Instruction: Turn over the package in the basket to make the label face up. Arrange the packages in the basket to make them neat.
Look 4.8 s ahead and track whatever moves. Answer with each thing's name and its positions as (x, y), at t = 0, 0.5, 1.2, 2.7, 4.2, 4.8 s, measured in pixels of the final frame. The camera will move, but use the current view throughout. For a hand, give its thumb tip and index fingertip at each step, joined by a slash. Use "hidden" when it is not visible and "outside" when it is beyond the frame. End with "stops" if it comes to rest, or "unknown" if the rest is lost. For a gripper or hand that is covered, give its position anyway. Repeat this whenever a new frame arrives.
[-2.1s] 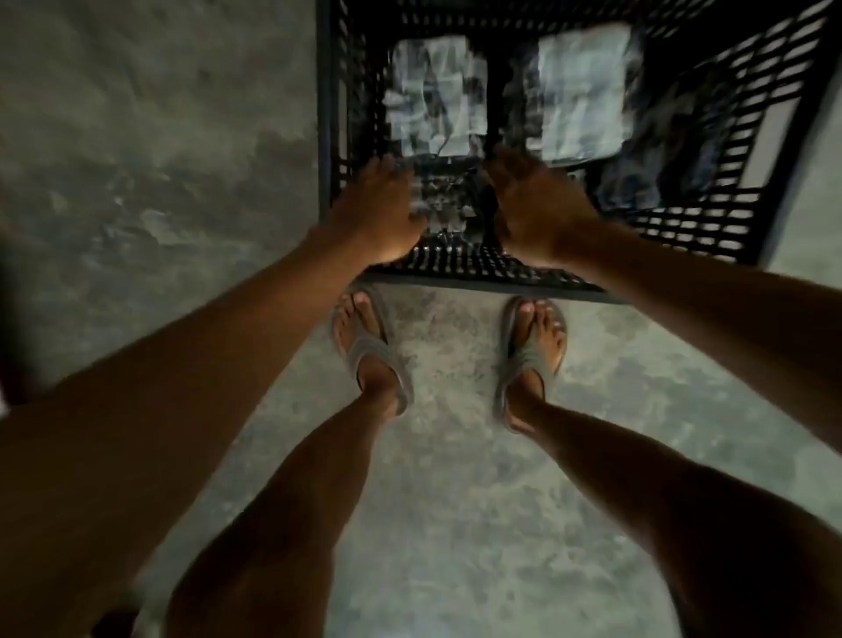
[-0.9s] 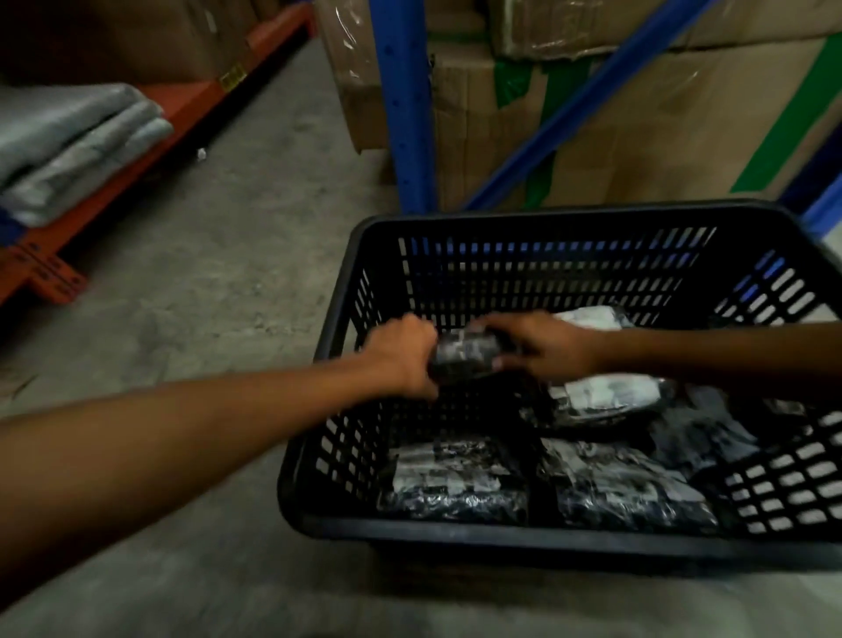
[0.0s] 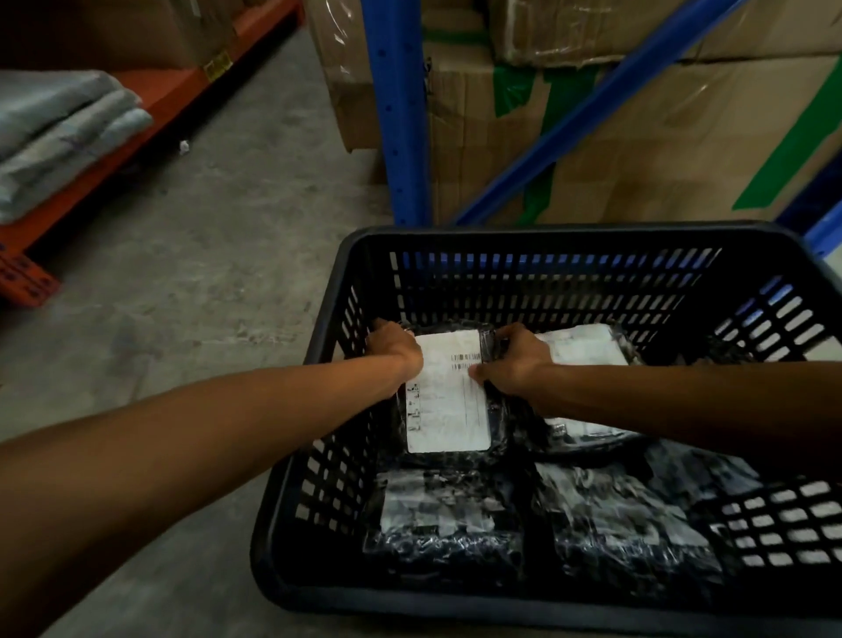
black wrapped package with white label: (447, 392) (451, 390) (450, 440) (450, 440) hidden hidden
black wrapped package with white label: (445, 524) (445, 524) (451, 517) (443, 379) (469, 423) (469, 423)
black wrapped package with large white label: (585, 358) (585, 358) (585, 358) (585, 358) (566, 399) (445, 362)
left hand: (399, 332)/(379, 327) (412, 341)/(383, 321) (411, 554)/(401, 524) (420, 376)/(393, 348) (504, 374)/(502, 387) (439, 364)/(393, 330)
right hand: (468, 365)/(493, 341) (471, 373)/(481, 370) (481, 570)/(442, 490) (477, 376)/(488, 355) (571, 331)/(568, 356) (460, 344)/(490, 318)

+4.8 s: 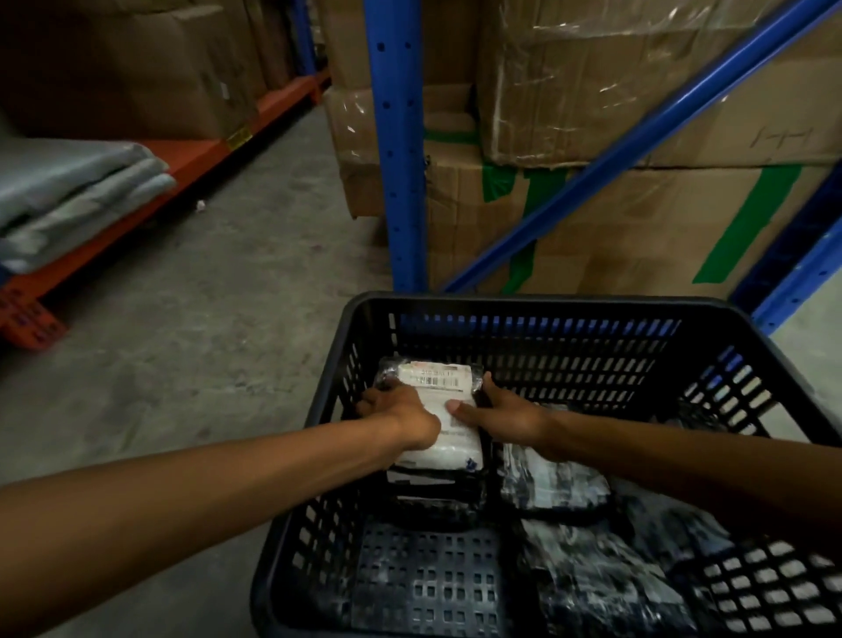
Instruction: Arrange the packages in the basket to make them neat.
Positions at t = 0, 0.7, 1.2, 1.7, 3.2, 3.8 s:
black package with overlapping white labels: (553, 476) (542, 447) (551, 443) (593, 454) (600, 489) (600, 489)
black wrapped package with wrinkled label: (599, 579) (599, 579) (599, 579) (599, 579) (604, 585) (646, 483)
left hand: (430, 418)/(388, 384) (515, 500)/(516, 427) (517, 490)/(529, 431) (520, 346)/(539, 394) (508, 597)/(544, 518) (569, 431)/(568, 467)
right hand: (449, 399)/(478, 375) (592, 470)/(566, 429) (602, 487)/(568, 432) (615, 413)/(591, 414) (700, 586)/(612, 534) (680, 395)/(660, 411)

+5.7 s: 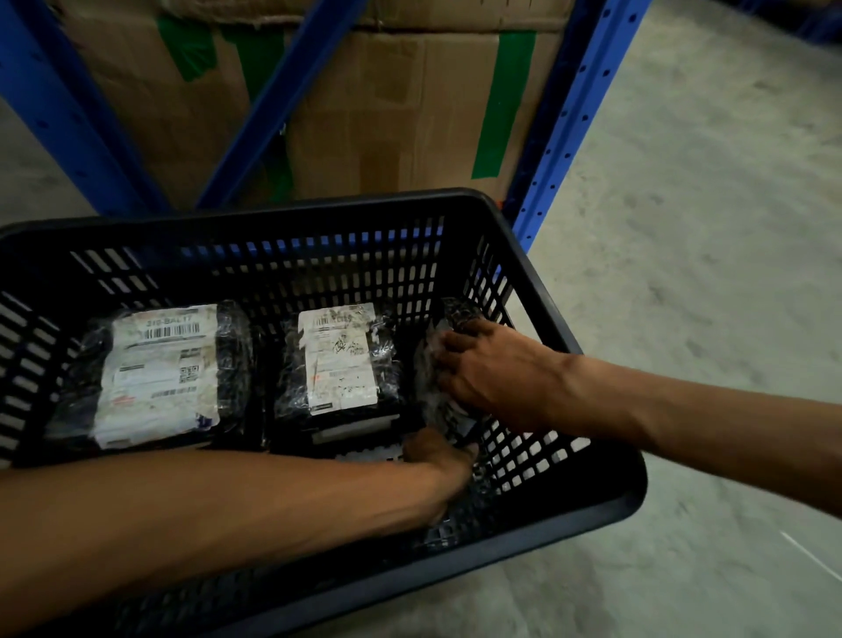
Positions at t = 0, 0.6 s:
black wrapped package with white label: (450, 388) (301, 349)
left hand: (477, 444)/(455, 441) (277, 298)/(303, 322)
right hand: (469, 389)/(444, 370) (380, 279)/(369, 305)

